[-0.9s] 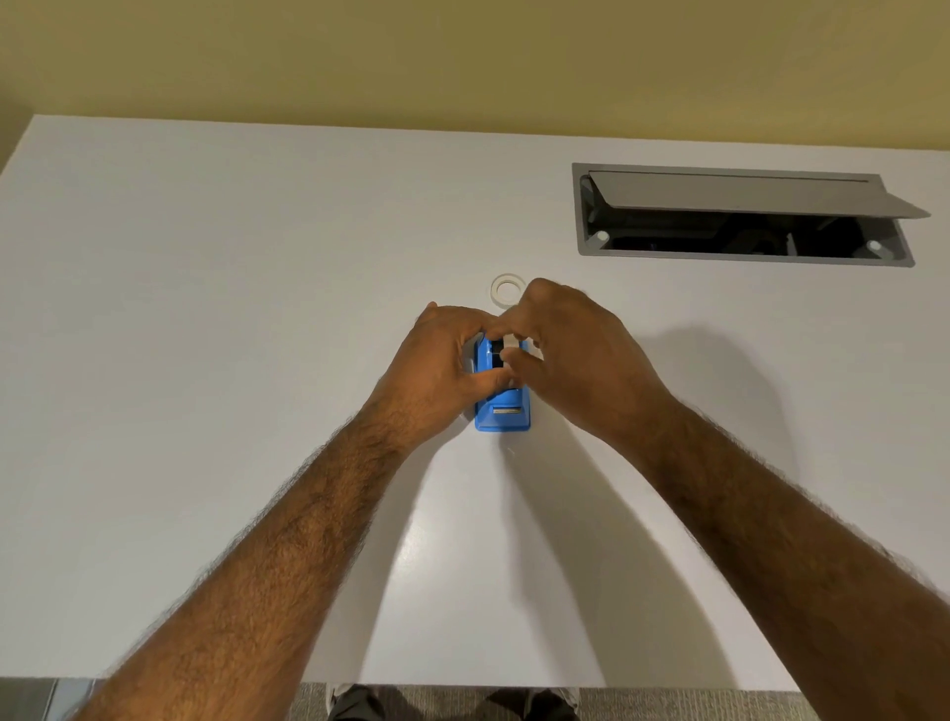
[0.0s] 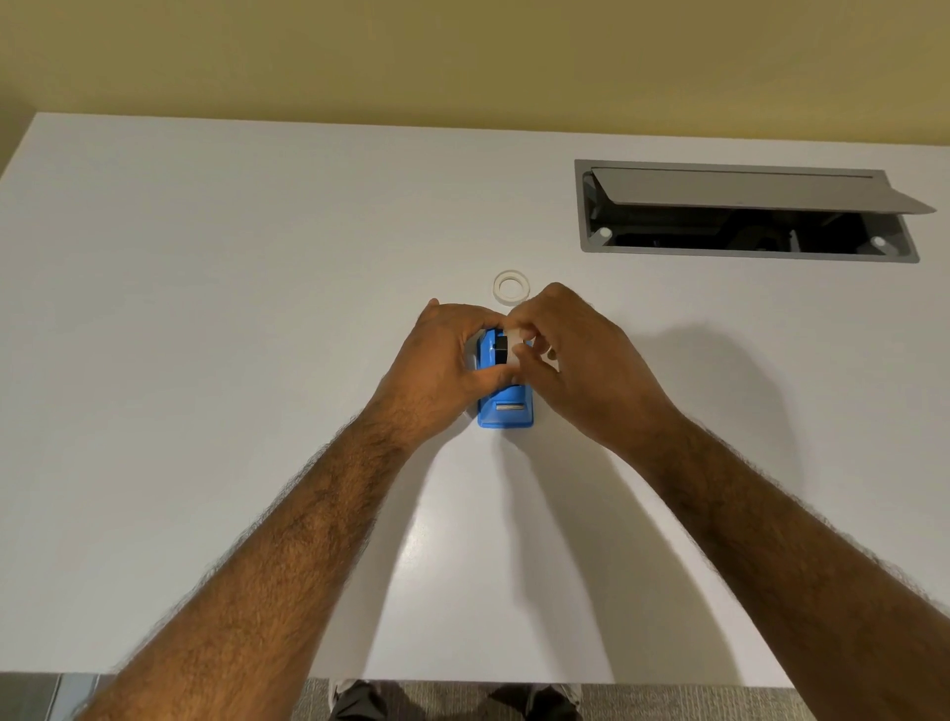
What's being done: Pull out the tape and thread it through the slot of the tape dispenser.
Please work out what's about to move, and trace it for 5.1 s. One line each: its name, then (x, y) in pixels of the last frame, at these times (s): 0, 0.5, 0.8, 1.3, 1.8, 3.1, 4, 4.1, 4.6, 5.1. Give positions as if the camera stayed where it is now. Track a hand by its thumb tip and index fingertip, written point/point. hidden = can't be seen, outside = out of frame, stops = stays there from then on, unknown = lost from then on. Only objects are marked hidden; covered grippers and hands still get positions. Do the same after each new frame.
left hand: (525, 364)/(507, 330) (524, 362)/(507, 329) (522, 365)/(506, 333) (522, 367)/(504, 323) (469, 341)/(494, 316) (481, 329)/(496, 326) stops
right hand: (512, 347)/(518, 325) (517, 345)/(515, 337) (513, 357)/(526, 352) (511, 364)/(523, 362) (524, 378)/(521, 381) (507, 462)/(516, 437) (524, 465)/(512, 452) (523, 464)/(510, 453) (515, 467)/(512, 448) (513, 471)/(513, 447)

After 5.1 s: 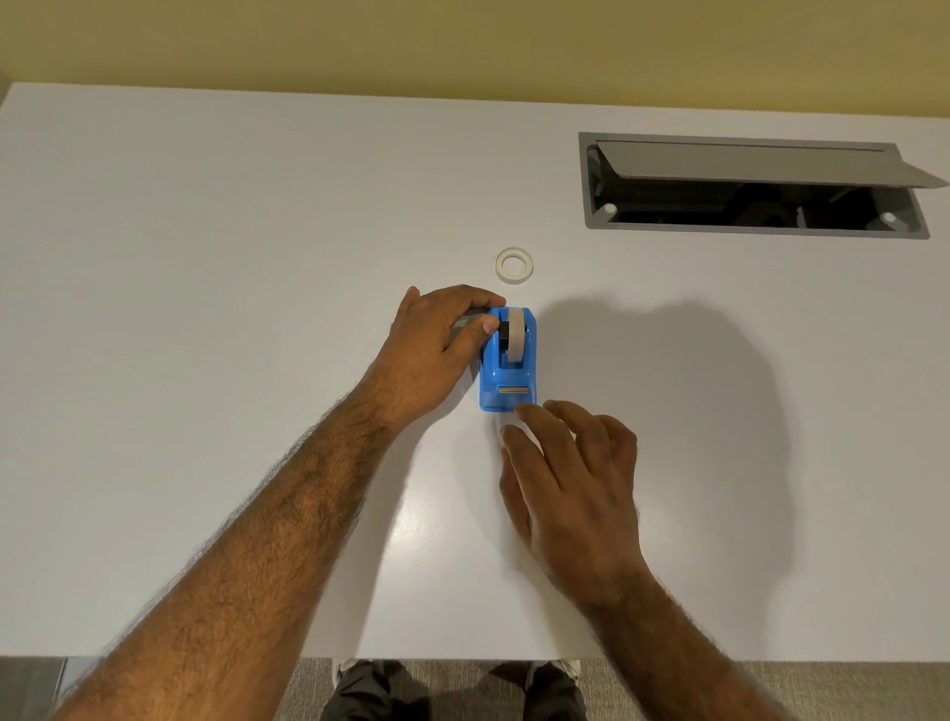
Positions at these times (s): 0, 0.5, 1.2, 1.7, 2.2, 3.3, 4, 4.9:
right hand: (517, 451)/(518, 428) (509, 484)/(514, 450) (546, 382)/(526, 413) (520, 408)/(516, 410) (521, 412)/(514, 415) (518, 416)/(513, 415) (514, 431)/(508, 443) (512, 396)/(533, 434)

